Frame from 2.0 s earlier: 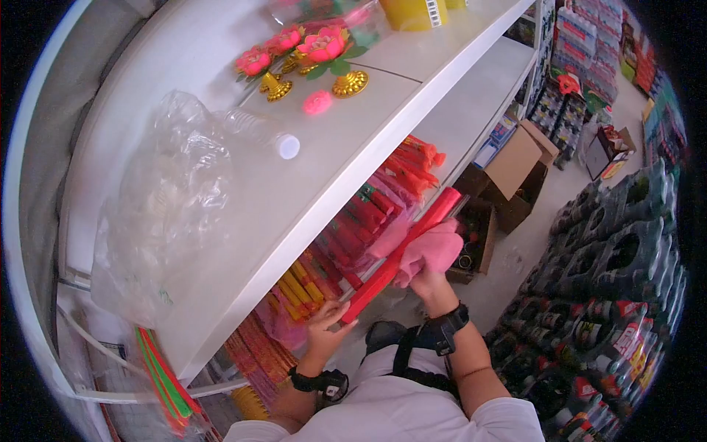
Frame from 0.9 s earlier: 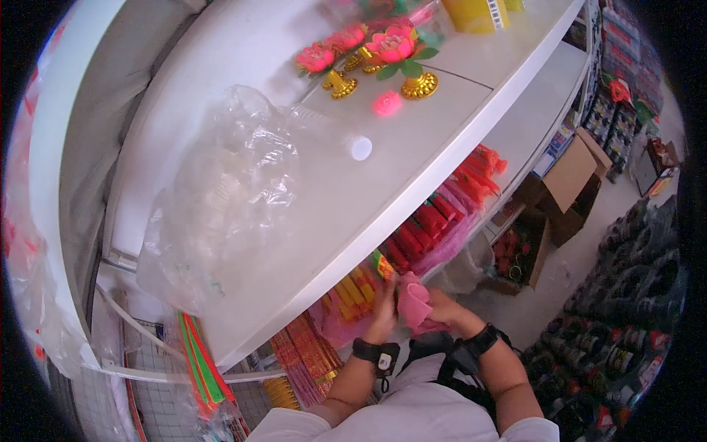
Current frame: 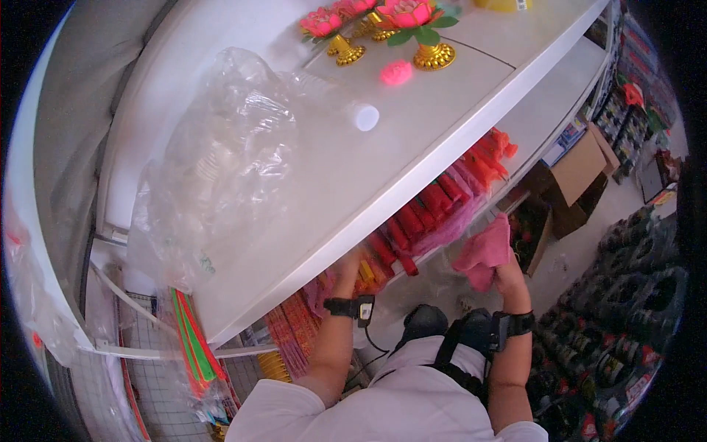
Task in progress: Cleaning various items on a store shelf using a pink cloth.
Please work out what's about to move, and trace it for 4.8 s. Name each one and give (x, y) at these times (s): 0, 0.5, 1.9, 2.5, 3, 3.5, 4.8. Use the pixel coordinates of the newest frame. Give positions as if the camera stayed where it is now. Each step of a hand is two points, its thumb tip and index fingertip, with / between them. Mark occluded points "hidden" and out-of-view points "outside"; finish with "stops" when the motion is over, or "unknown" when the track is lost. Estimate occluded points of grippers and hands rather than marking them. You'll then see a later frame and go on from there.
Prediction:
pink cloth: (484, 252) (467, 254) (442, 260) (503, 243) (482, 259) (502, 249) (486, 254)
yellow incense pack: hidden (350, 258) (458, 221) (444, 266) (432, 242) (422, 272) (447, 257)
left hand: (357, 241)/(337, 225) (356, 268)/(337, 255) (419, 298)/(416, 274) (395, 325)/(395, 300) (384, 315)/(385, 287) (364, 325)/(376, 303) (388, 312)/(391, 293)
right hand: (488, 243)/(482, 238) (468, 247)/(461, 240) (442, 248)/(440, 242) (513, 229)/(501, 225) (474, 258)/(471, 244) (497, 227)/(500, 226) (497, 230)/(479, 222)

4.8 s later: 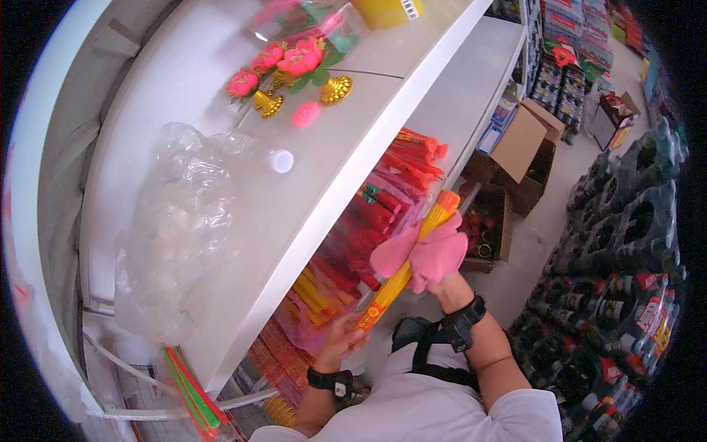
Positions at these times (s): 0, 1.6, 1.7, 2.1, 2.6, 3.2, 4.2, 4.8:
pink cloth: (431, 252) (392, 285) (391, 285) (393, 295) (390, 311) (421, 262) (425, 250) (418, 256)
yellow incense pack: (407, 266) (382, 216) (375, 223) (348, 259) (347, 272) (323, 308) hidden hidden
left hand: (360, 329)/(360, 312) (354, 297)/(353, 285) (351, 292)/(349, 280) (350, 259)/(359, 254) (349, 268)/(351, 268) (302, 294)/(298, 286) (301, 290)/(289, 281) (316, 292)/(303, 285)
right hand: (435, 227)/(416, 225) (392, 274)/(380, 269) (389, 278)/(379, 272) (389, 299)/(382, 290) (385, 310)/(380, 308) (420, 256)/(414, 250) (429, 238)/(422, 236) (421, 244)/(414, 240)

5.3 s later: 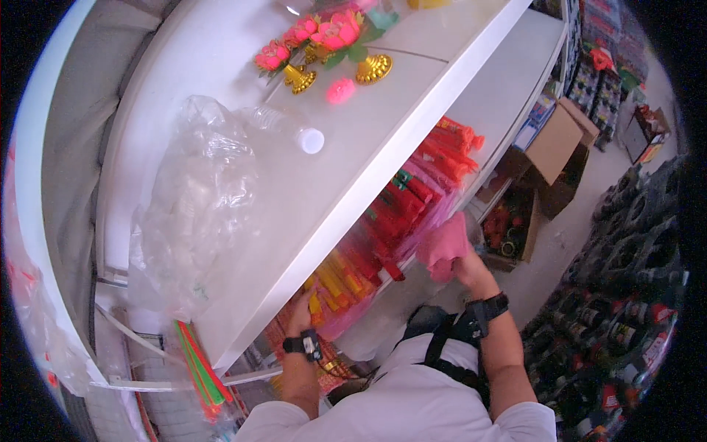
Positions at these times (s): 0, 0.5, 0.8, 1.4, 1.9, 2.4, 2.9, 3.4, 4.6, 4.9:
pink cloth: (444, 246) (433, 261) (446, 267) (453, 268) (479, 243) (484, 232) (513, 204) (479, 251) (423, 313) (440, 319)
yellow incense pack: (314, 301) (399, 246) (443, 246) (462, 247) (442, 267) (437, 270) (442, 230) (461, 250) (408, 218) (440, 205)
left hand: (316, 295)/(315, 285) (392, 297)/(382, 273) (415, 293)/(415, 272) (425, 294)/(423, 277) (409, 308)/(406, 287) (410, 309)/(406, 289) (419, 293)/(415, 270) (430, 298)/(433, 277) (417, 242)/(398, 228) (440, 247)/(428, 222)
right hand: (450, 237)/(442, 229) (461, 234)/(427, 232) (473, 251)/(435, 248) (455, 256)/(453, 240) (492, 232)/(485, 221) (479, 221)/(497, 206) (532, 197)/(518, 181) (481, 229)/(464, 211) (404, 294)/(398, 282) (419, 298)/(411, 296)

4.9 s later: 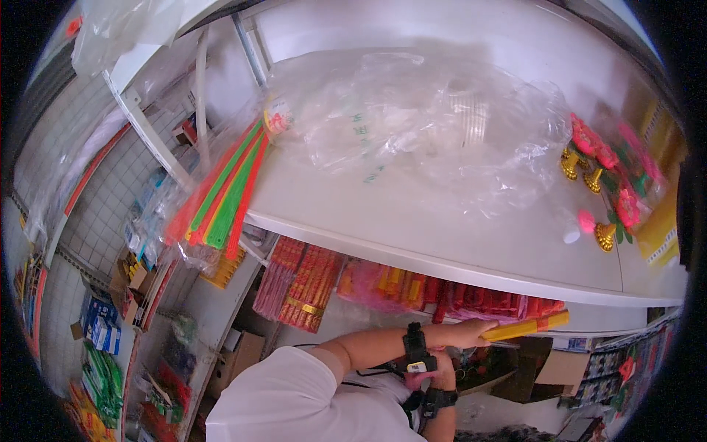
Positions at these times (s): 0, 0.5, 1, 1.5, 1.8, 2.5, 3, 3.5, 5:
pink cloth: (420, 376) (468, 357) (479, 356) (477, 355) (472, 350) (473, 353) (464, 350) (477, 355) (494, 351)
yellow incense pack: (519, 327) (456, 292) hidden hidden hidden hidden hidden hidden hidden
yellow incense pack: hidden hidden hidden hidden hidden hidden hidden (385, 245) (433, 338)
left hand: (490, 345)/(499, 324) (439, 301)/(446, 287) (405, 268)/(402, 250) (397, 278)/(397, 256) (398, 279)/(397, 254) (373, 248)/(368, 232) (371, 258)/(371, 252) (381, 268)/(379, 256) (390, 334)/(397, 330)
right hand: (429, 349)/(425, 341) (473, 355)/(480, 342) (499, 349)/(495, 343) (494, 347)/(491, 341) (488, 344)/(487, 339) (491, 344)/(490, 340) (482, 342)/(482, 338) (485, 355)/(491, 347) (511, 343)/(511, 332)

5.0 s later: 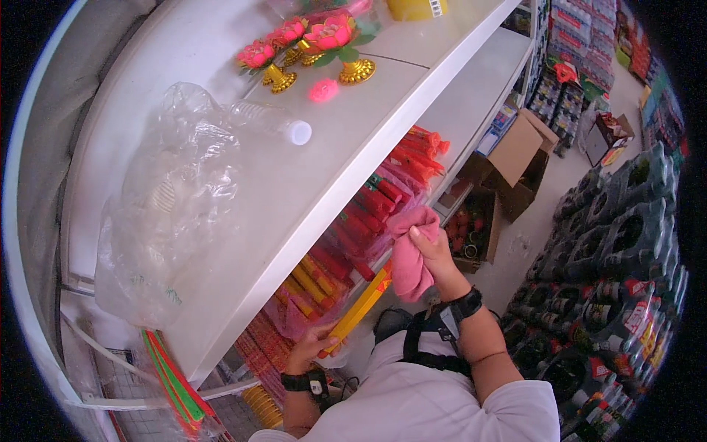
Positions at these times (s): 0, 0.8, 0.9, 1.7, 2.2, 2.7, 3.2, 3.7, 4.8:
pink cloth: (411, 252) (427, 237) (428, 239) (394, 259) (375, 284) (438, 237) (439, 230) (385, 273) (379, 304)
yellow incense pack: (360, 306) (348, 272) (353, 272) (385, 241) (383, 233) (401, 265) (407, 249) (407, 213) (336, 254)
left hand: (338, 338)/(347, 324) (323, 328)/(335, 312) (327, 328)/(340, 312) (367, 296)/(376, 281) (358, 291)/(358, 274) (363, 315)/(368, 301) (344, 289)/(356, 290) (360, 279)/(364, 279) (326, 243)/(332, 239)
right hand: (412, 231)/(405, 223) (454, 205)/(411, 201) (452, 208)/(411, 210) (402, 245)/(387, 227) (358, 286)/(363, 255) (433, 212)/(439, 198) (440, 209)/(436, 203) (376, 265)/(378, 250) (365, 310)/(357, 301)

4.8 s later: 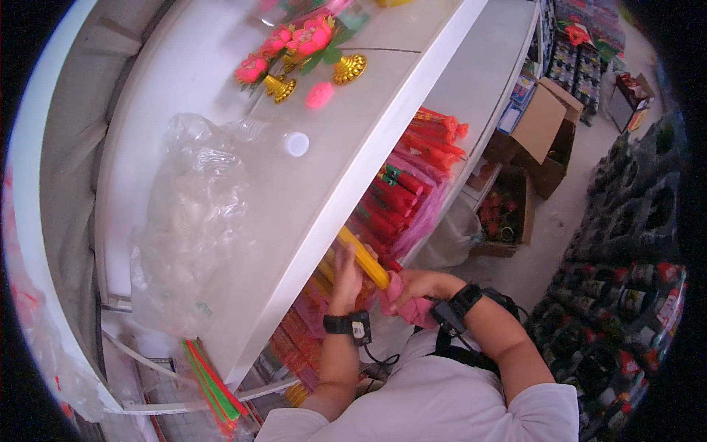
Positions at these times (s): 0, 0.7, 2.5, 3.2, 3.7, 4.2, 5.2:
pink cloth: (407, 302) (418, 244) (429, 246) (425, 250) (431, 245) (419, 245) (438, 240)
yellow incense pack: (360, 254) (327, 300) hidden hidden hidden hidden hidden
yellow incense pack: hidden hidden hidden hidden (310, 286) (339, 255) (401, 250)
left hand: (349, 244)/(356, 239) (310, 281)/(310, 278) (338, 294)/(334, 285) (343, 281)/(322, 271) (308, 287)/(312, 284) (310, 304)/(322, 297) (340, 298)/(346, 292)
right hand: (392, 308)/(385, 300) (417, 238)/(414, 223) (429, 238)/(422, 222) (425, 243)/(420, 235) (430, 238)/(424, 228) (431, 245)/(414, 234) (450, 236)/(436, 213)

